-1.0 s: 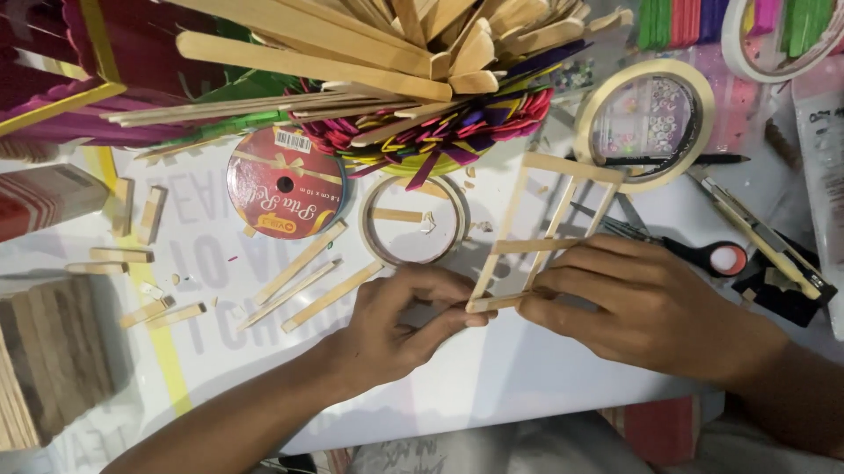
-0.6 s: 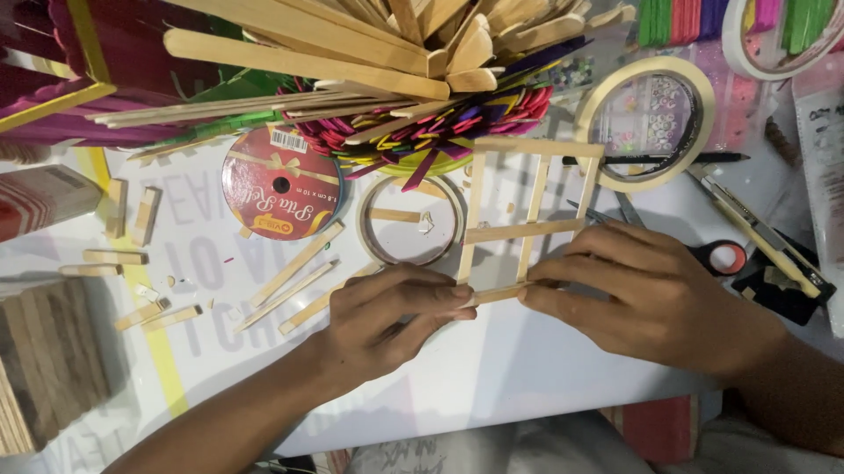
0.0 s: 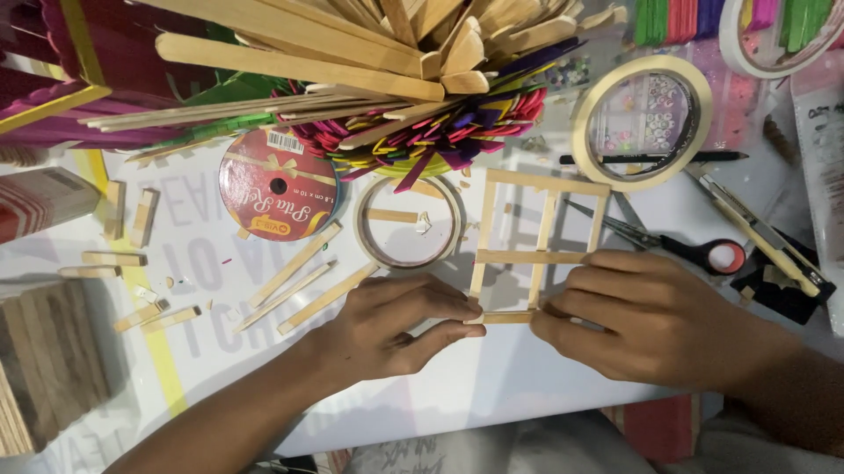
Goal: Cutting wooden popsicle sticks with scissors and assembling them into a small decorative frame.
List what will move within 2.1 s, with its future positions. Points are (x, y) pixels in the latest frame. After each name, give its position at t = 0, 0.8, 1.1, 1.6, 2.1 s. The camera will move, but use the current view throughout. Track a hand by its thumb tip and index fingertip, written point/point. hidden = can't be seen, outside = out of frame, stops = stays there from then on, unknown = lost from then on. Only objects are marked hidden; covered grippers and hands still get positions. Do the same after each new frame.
wooden popsicle stick frame: (541, 255) (526, 257) (521, 248) (519, 245) (522, 255)
left hand: (477, 331)/(468, 314) (463, 319)/(456, 308) (462, 289)/(440, 298) (459, 280)/(449, 289) (460, 290)/(457, 299)
right hand: (540, 323)/(545, 321) (575, 248)/(569, 233) (532, 309)/(552, 295) (540, 307)/(550, 295) (548, 304)/(559, 317)

